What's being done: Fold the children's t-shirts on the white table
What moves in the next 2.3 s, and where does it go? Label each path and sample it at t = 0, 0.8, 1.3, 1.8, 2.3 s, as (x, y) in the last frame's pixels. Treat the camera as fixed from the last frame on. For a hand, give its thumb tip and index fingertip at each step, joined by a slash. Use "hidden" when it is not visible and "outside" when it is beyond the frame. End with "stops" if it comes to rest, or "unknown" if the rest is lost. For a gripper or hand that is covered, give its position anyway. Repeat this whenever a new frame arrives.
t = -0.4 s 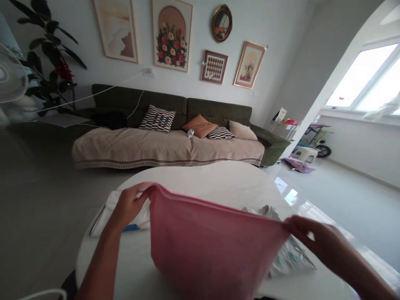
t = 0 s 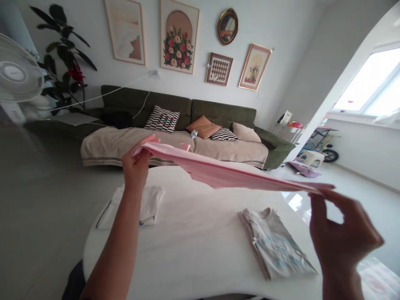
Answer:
pink t-shirt: (222, 173) (200, 241) (201, 235) (198, 223) (200, 218)
left hand: (149, 147)/(150, 136) (157, 278)/(169, 265) (188, 234)/(190, 219) (184, 233)/(185, 218) (186, 236)/(186, 216)
right hand: (314, 197)/(320, 188) (253, 286)/(251, 293) (226, 251)/(228, 240) (189, 211)/(191, 202) (189, 186)/(194, 182)

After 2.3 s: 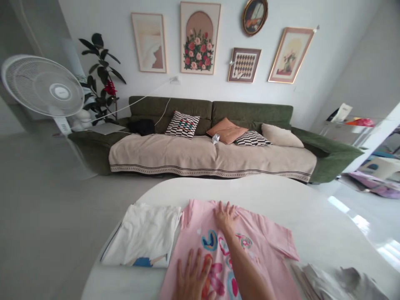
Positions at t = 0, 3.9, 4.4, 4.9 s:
pink t-shirt: (228, 257) (246, 278) (247, 265) (248, 277)
left hand: (211, 292)/(209, 260) outside unknown
right hand: (213, 210)/(218, 203) (206, 205)/(209, 202) (204, 200)/(208, 199) (216, 225)/(219, 215)

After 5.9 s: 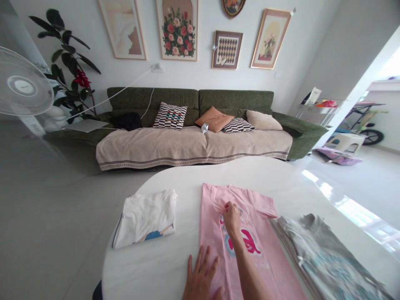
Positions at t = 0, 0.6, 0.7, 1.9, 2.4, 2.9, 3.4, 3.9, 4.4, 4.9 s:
pink t-shirt: (244, 246) (240, 235) (241, 236) (242, 255) (242, 243) (232, 247) (227, 246) (227, 246) (229, 242) (228, 247)
left hand: (217, 288)/(219, 259) (210, 269)/(221, 259) (209, 268)/(221, 260) (223, 227)/(224, 214) (223, 227)/(224, 212) (223, 227)/(224, 213) (222, 226)/(223, 214) (223, 227)/(223, 215) stops
right hand: (230, 211)/(226, 209) (195, 201)/(200, 190) (195, 198)/(200, 188) (272, 244)/(265, 235) unknown

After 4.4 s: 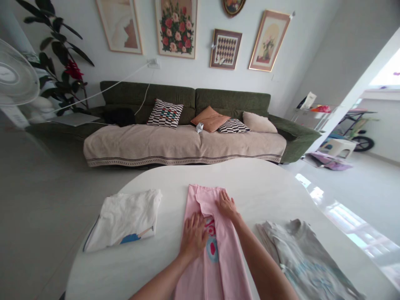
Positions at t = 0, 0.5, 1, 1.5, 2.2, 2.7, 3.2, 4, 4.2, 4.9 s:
pink t-shirt: (211, 246) (209, 252) (209, 265) (208, 262) (211, 245) (211, 249) (211, 263) outside (215, 268) (211, 255)
left hand: (206, 231)/(207, 218) (209, 230)/(207, 218) (207, 201)/(204, 200) (203, 200)/(203, 194) (228, 207)/(221, 193) (229, 206)/(222, 191) outside/(216, 282) outside (201, 226)/(203, 228) (197, 211)/(198, 214)
right hand: (217, 201)/(220, 191) (226, 256)/(228, 259) outside outside unknown

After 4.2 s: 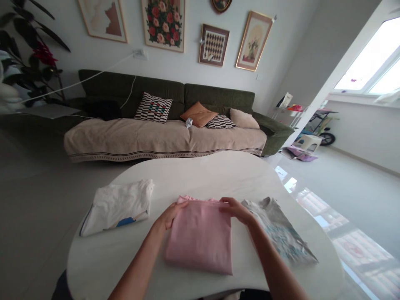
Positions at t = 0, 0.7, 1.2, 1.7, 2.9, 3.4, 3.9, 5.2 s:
pink t-shirt: (201, 235) (199, 226) (199, 225) (199, 226) (200, 233) (201, 240) (198, 277) (201, 249)
left hand: (190, 205)/(192, 207) (187, 195)/(188, 198) (181, 197)/(179, 190) (198, 216)/(192, 199) (189, 241)/(190, 223) (181, 250)/(181, 231) (146, 266)/(154, 261) (179, 244)/(179, 244)
right hand: (221, 212)/(219, 208) (217, 201)/(217, 201) (220, 200)/(221, 195) (203, 207)/(208, 197) (210, 245)/(216, 228) (186, 290)/(190, 246) (194, 299)/(188, 283) (227, 237)/(227, 237)

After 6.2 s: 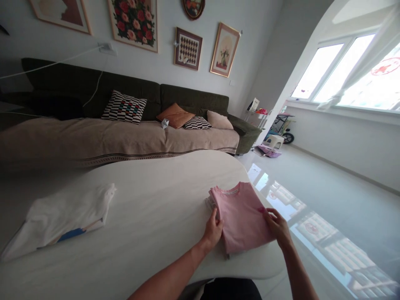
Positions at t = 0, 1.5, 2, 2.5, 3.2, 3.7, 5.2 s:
pink t-shirt: (242, 217) (215, 230) stops
white t-shirt with blue print: (66, 218) (63, 218) (109, 253) (126, 257) (160, 228) (143, 197) (158, 229)
left hand: (224, 221)/(215, 209) (94, 223)/(94, 217) (122, 271)/(127, 267) (98, 250)/(98, 235) (142, 221)/(147, 197) (98, 184)/(103, 180) (111, 271)/(117, 266)

